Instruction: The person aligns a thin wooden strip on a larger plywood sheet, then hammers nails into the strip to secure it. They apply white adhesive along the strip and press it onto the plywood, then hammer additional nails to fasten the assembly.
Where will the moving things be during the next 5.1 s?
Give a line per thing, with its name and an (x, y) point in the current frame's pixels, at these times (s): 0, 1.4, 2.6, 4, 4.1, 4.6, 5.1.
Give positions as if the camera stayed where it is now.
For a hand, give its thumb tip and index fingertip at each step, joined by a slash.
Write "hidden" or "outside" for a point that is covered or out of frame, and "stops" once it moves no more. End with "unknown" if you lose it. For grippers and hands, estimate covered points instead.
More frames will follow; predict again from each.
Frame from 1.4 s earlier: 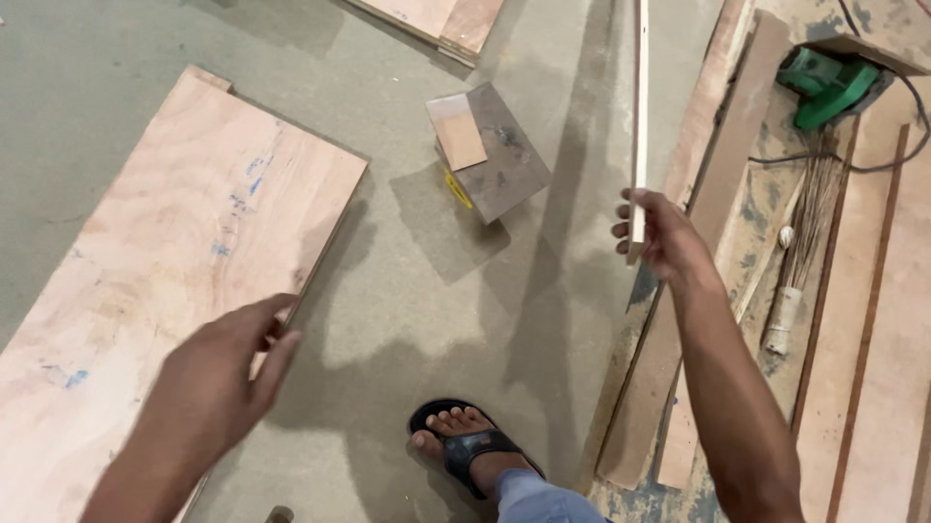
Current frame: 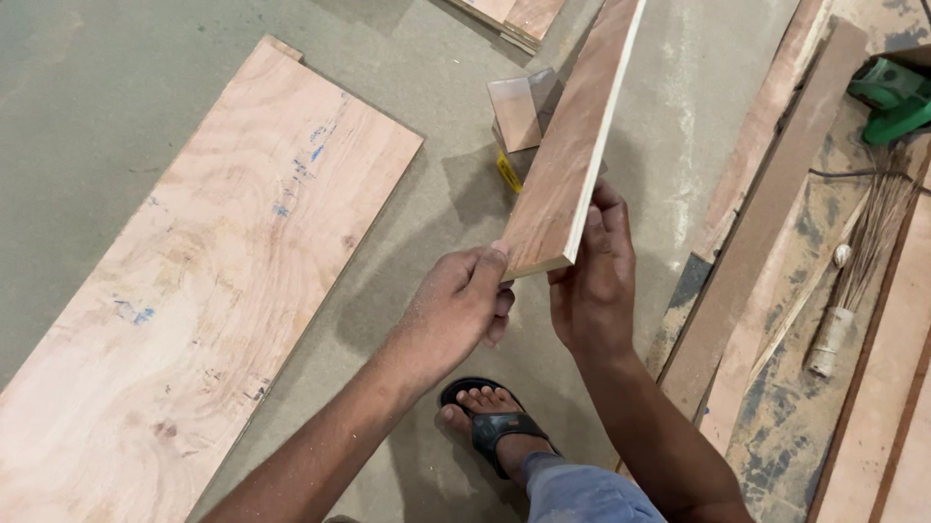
thin plywood strip: (596, 80) (182, 335) hidden (258, 361) (258, 356) (259, 350) (255, 357)
left hand: (506, 243)/(514, 296) outside (228, 521)/(214, 511) outside outside outside outside
right hand: (599, 215)/(579, 181) (192, 267)/(211, 282) unknown

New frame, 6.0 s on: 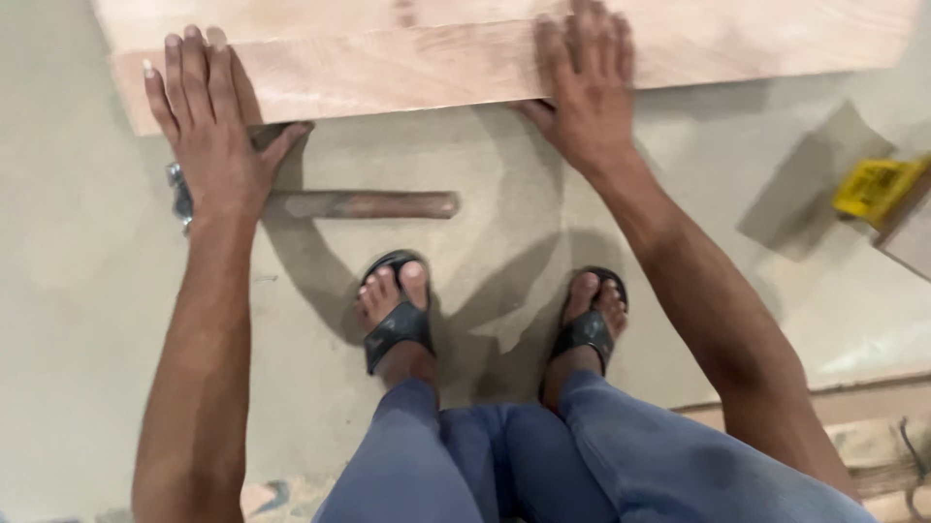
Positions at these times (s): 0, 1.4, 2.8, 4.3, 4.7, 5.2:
thin plywood strip: (509, 62) (553, 63) (589, 45) (549, 35) (521, 39) (514, 41)
left hand: (305, 133)/(214, 45) (398, 121)/(388, 50) (189, 106)/(127, 81) (212, 76)/(93, 80) (217, 79)/(82, 71) (216, 73)/(87, 74)
right hand: (524, 106)/(551, 25) (828, 98)/(898, 48) (825, 63)/(861, 18) (799, 45)/(862, 12) (524, 114)/(521, 62) (517, 99)/(516, 61)

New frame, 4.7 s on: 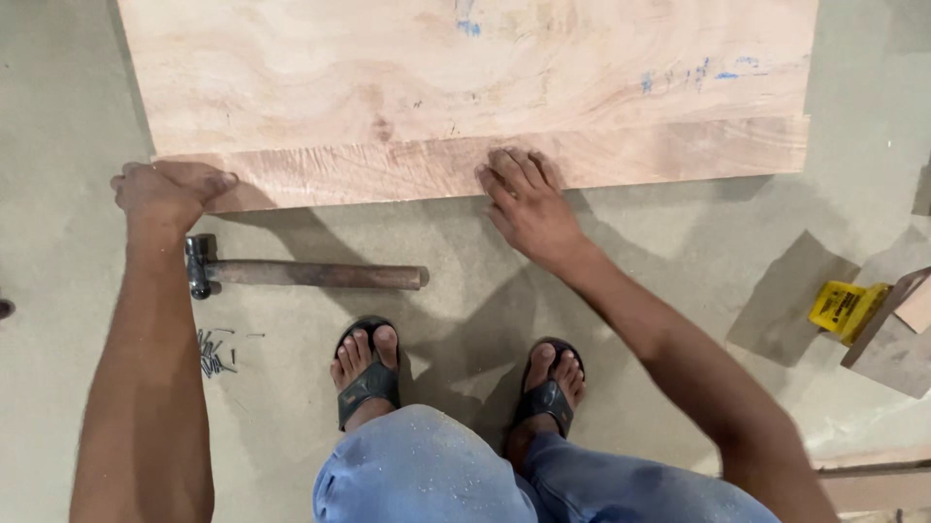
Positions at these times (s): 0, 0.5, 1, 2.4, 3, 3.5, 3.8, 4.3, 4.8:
thin plywood strip: (473, 167) (468, 167) (470, 167) (467, 126) (448, 100) (265, 166) stops
ball-peen hammer: (305, 273) (305, 273) (305, 273) (305, 273) (305, 273) (291, 270) (284, 220) (213, 195) (172, 187)
left hand: (239, 178)/(134, 172) (238, 175)/(138, 175) (240, 174)/(137, 175) (328, 176)/(301, 117) (333, 141)/(319, 103) (256, 346)/(248, 335) (219, 349)/(211, 341) (195, 284)/(187, 277) (43, 172)/(32, 169)
right hand: (491, 211)/(487, 171) (486, 198)/(482, 170) (484, 200)/(486, 174) (501, 163)/(494, 127) (482, 138)/(463, 89) (332, 253)/(312, 206) (319, 215)/(314, 185) (267, 217)/(288, 199) (233, 223)/(242, 213)

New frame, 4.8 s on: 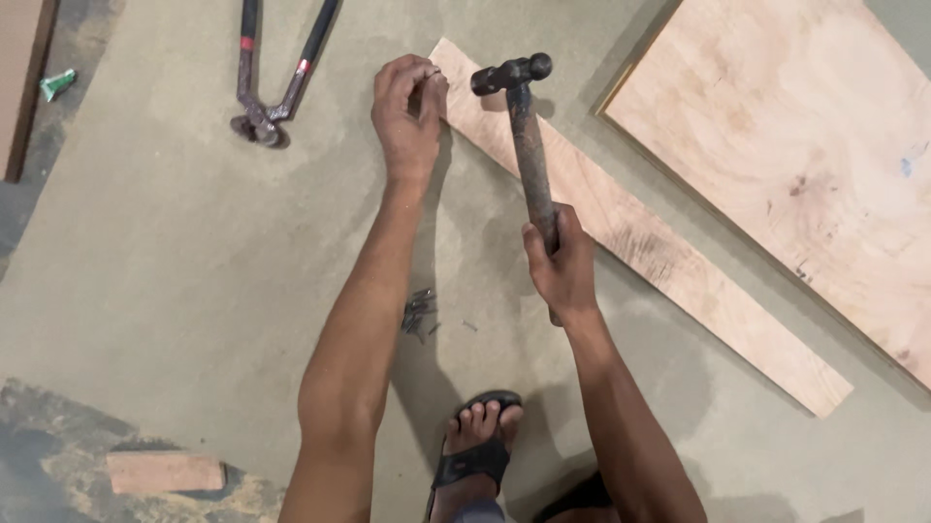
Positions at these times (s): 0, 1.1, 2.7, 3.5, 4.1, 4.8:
ball-peen hammer: (532, 174) (513, 120) (547, 194) (564, 263) (686, 339) (668, 330)
small steel nail: (436, 71) (439, 72) hidden hidden (399, 60) (399, 60)
left hand: (435, 72)/(432, 63) (444, 77)/(437, 69) (404, 142)/(389, 121) (390, 310)/(401, 293) (623, 233)/(626, 222) (613, 234)/(620, 226)
right hand: (530, 227)/(539, 223) (527, 185)/(543, 165) (538, 240)/(543, 241) (545, 289)/(550, 291) (643, 355)/(642, 356) (632, 356)/(634, 358)

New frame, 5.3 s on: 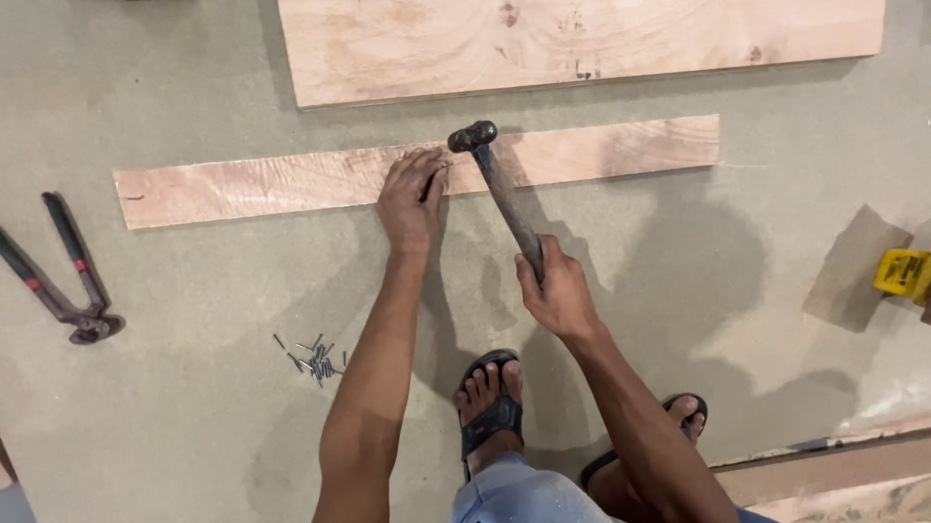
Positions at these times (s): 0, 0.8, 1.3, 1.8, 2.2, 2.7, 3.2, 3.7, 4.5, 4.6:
ball-peen hammer: (516, 221) (503, 229) (508, 227) (509, 225) (528, 203) (488, 217) (508, 215) (613, 235) (681, 239) (684, 227)
small steel nail: (445, 163) (438, 168) (442, 164) (443, 166) (419, 170) (387, 177) stops
left hand: (441, 169)/(438, 159) (440, 171)/(437, 159) (440, 169)/(438, 160) (441, 169)/(439, 160) (409, 170)/(407, 157) (306, 328)/(304, 318) (323, 332)/(319, 326) (567, 204)/(565, 189) (639, 156)/(640, 147) (636, 158)/(638, 149)
right hand: (520, 257)/(532, 243) (516, 264)/(528, 246) (519, 270)/(533, 256) (516, 266)/(525, 256) (524, 246)/(531, 242) (492, 261)/(497, 260) (506, 255)/(512, 256) (602, 276)/(602, 275) (663, 273)/(669, 271) (668, 272)/(681, 267)

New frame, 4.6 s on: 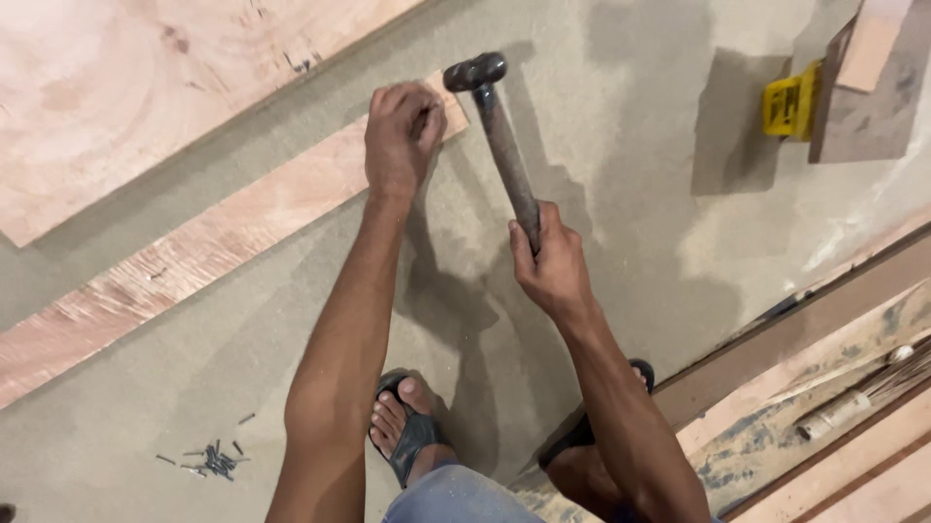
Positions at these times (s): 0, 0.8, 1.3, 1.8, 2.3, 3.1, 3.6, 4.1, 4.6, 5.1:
ball-peen hammer: (512, 171) (515, 160) (514, 163) (415, 194) (286, 251) (440, 216) (459, 215) (434, 222) (414, 208) (421, 211)
small steel nail: hidden hidden hidden hidden hidden (299, 208) (319, 163) (325, 156) (334, 158) (344, 153)
left hand: (438, 113)/(433, 103) (437, 111)/(432, 106) (442, 104)/(435, 100) (279, 327)/(269, 317) (235, 425)/(229, 419) (303, 215)/(299, 211) (317, 164)/(312, 160) (329, 158)/(321, 157) (338, 163)/(329, 160) (346, 162)/(337, 158)
right hand: (515, 228)/(529, 214) (517, 207)/(534, 198) (513, 214)/(525, 208) (411, 242)/(421, 243) (318, 298)/(329, 295) (436, 258)/(445, 262) (450, 256)/(457, 260) (435, 263)/(443, 266) (432, 262)/(442, 242) (437, 265)/(446, 245)

